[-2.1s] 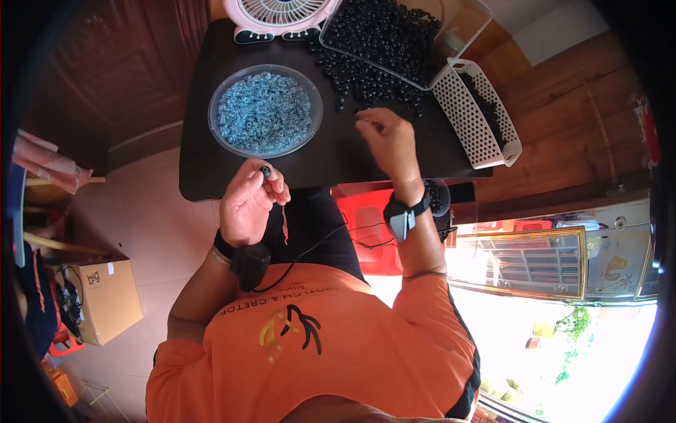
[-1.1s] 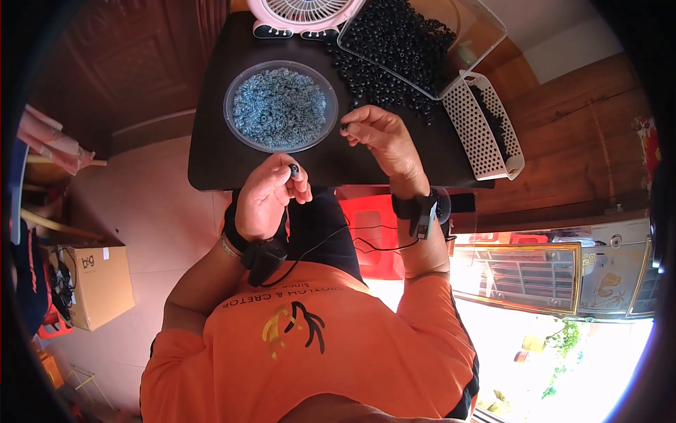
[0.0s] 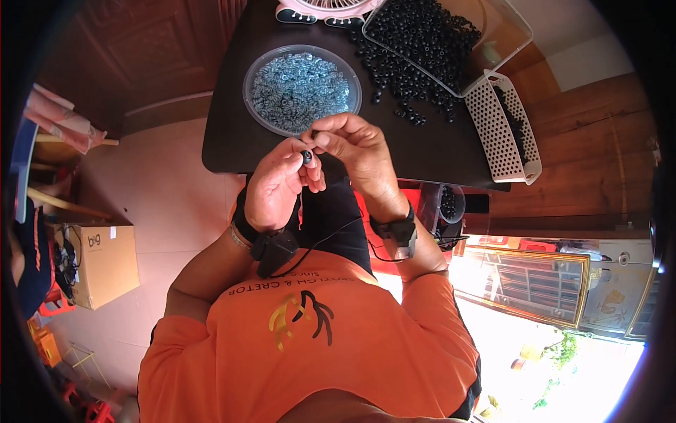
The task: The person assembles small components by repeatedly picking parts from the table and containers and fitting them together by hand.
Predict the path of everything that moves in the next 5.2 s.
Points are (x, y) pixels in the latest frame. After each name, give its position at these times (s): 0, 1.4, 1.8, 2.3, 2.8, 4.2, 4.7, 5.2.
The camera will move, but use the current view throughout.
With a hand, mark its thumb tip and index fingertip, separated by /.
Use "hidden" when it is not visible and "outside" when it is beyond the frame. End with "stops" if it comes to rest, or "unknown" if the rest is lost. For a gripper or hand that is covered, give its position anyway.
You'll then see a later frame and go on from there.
small black plastic piece: (315, 134) (307, 157) (306, 155) (312, 151) hidden hidden hidden hidden
small black plastic cap: hidden hidden hidden hidden hidden hidden (339, 140) (322, 153)
left hand: (294, 153)/(307, 163) (292, 157)/(302, 164) (292, 156)/(303, 162) (294, 154)/(313, 160) (301, 153)/(319, 164) (303, 160)/(319, 172) (324, 144)/(344, 152) (293, 152)/(304, 162)
right hand: (322, 133)/(315, 127) (313, 158)/(310, 151) (311, 161)/(310, 149) (307, 170)/(317, 148) (310, 170)/(319, 154) (421, 119)/(423, 111) (343, 151)/(341, 137) (306, 165)/(302, 147)

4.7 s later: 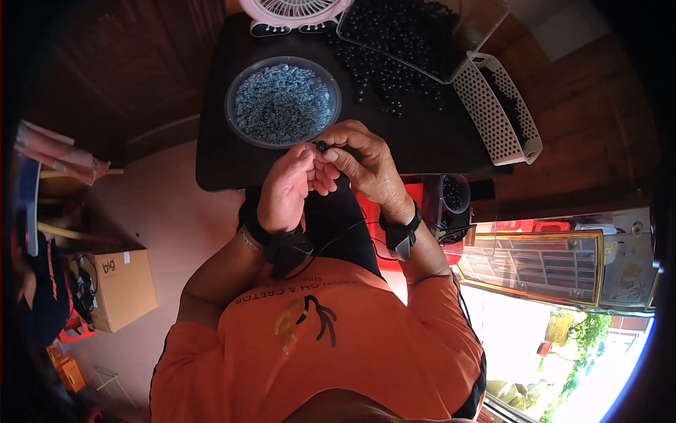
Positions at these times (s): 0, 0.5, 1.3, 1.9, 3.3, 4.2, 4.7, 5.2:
small black plastic cap: (321, 146) (306, 161) (283, 186) (265, 175) (266, 171) stops
left hand: (305, 152)/(327, 157) (278, 165)/(291, 172) (276, 184)/(285, 193) (259, 175)/(269, 180) (258, 172)/(271, 177) (259, 172)/(271, 176) stops
right hand: (326, 156)/(323, 143) (292, 175)/(285, 158) (298, 172)/(301, 167) (354, 115)/(357, 110) (293, 115)/(288, 111) (296, 121)/(294, 114) (299, 107)/(296, 100) (286, 96)/(288, 98)

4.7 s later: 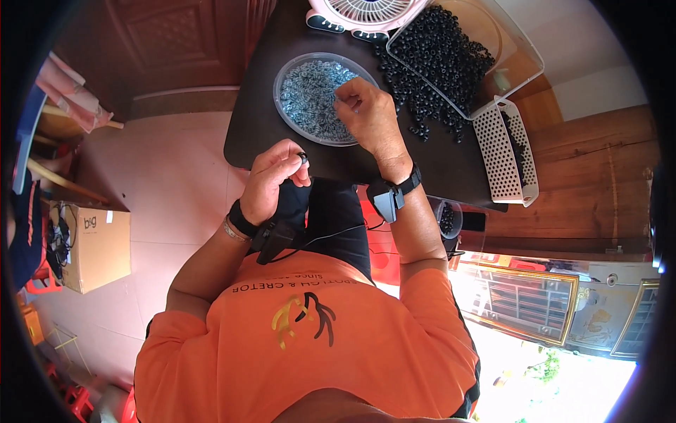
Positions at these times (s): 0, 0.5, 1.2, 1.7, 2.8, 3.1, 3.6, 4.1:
small black plastic cap: (302, 158) (301, 155) (337, 101) (314, 57) (331, 62) (327, 61) (309, 77) (284, 138)
left hand: (296, 156)/(303, 165) (295, 154)/(302, 162) (335, 108)/(333, 102) (305, 52)/(312, 64) (330, 62)/(334, 71) (323, 55)/(331, 63) (301, 74)/(312, 83) (279, 136)/(286, 143)
right hand: (343, 107)/(342, 99) (337, 94)/(336, 96) (336, 75)/(335, 85) (328, 61)/(325, 62) (347, 65)/(349, 62) (337, 73)/(343, 60) (360, 74)/(362, 67) (405, 138)/(407, 132)

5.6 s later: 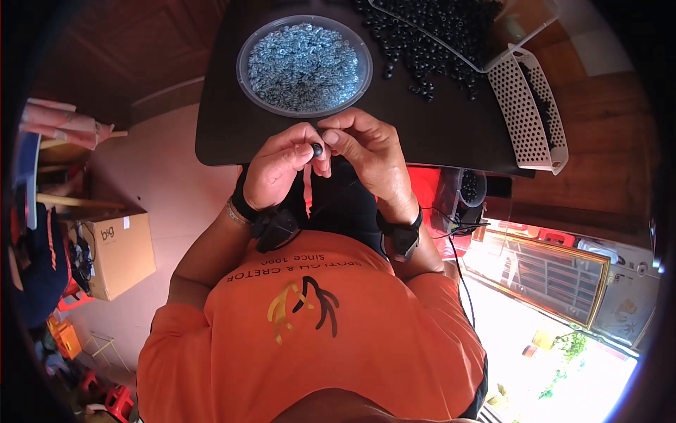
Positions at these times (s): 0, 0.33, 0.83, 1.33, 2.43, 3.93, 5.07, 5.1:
small black plastic cap: (316, 149) (322, 148) (332, 146) (333, 152) (329, 142) hidden hidden hidden
small black plastic piece: (322, 131) (335, 134) (338, 141) (338, 148) (334, 145) hidden hidden hidden
left hand: (307, 145)/(320, 156) (314, 145)/(326, 153) (327, 143)/(330, 150) (331, 148)/(330, 160) (326, 141)/(332, 149) (303, 126)/(311, 132) (201, 387)/(229, 363) (220, 396)/(251, 373)
right hand: (329, 133)/(322, 128) (340, 138)/(334, 129) (344, 141)/(339, 137) (345, 145)/(342, 142) (332, 154)/(336, 133) (320, 144)/(327, 131) (404, 113)/(405, 106) (401, 114)/(403, 107)

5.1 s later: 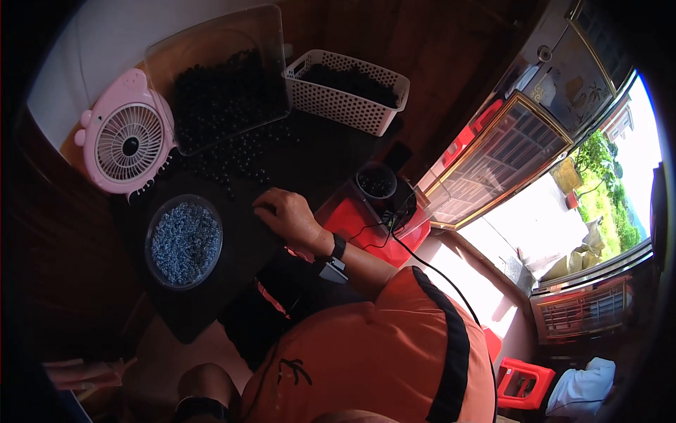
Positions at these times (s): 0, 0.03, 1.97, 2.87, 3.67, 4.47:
right hand: (264, 207)/(261, 201) (263, 209)/(260, 203) (261, 211)/(261, 206) (265, 207)/(263, 203) (266, 160)/(268, 152) (224, 300)/(214, 288)

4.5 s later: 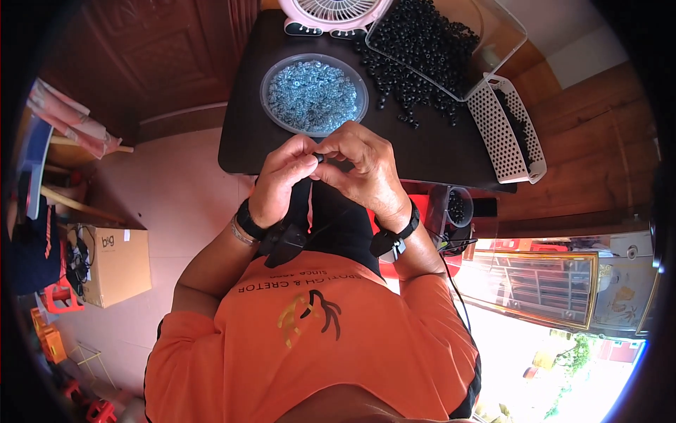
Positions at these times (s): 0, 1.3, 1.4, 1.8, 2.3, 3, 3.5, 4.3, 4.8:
small black plastic cap: (318, 158) (265, 144) (267, 145) (269, 144) (281, 135) (311, 125) (297, 143) (282, 160) (285, 161)
left hand: (311, 156)/(322, 157) (257, 144)/(267, 146) (258, 145)/(268, 147) (260, 145)/(271, 148) (269, 135)/(283, 140) (302, 125)/(316, 128) (287, 136)/(305, 136) (272, 158)/(282, 165) (276, 158)/(286, 165)
right hand: (315, 168)/(323, 150) (335, 107)/(332, 103) (342, 106)/(338, 101) (327, 101)/(324, 96) (334, 85)/(331, 77) (325, 121)/(319, 114) (311, 154)/(310, 136) (416, 119)/(419, 116) (400, 119)/(400, 116)

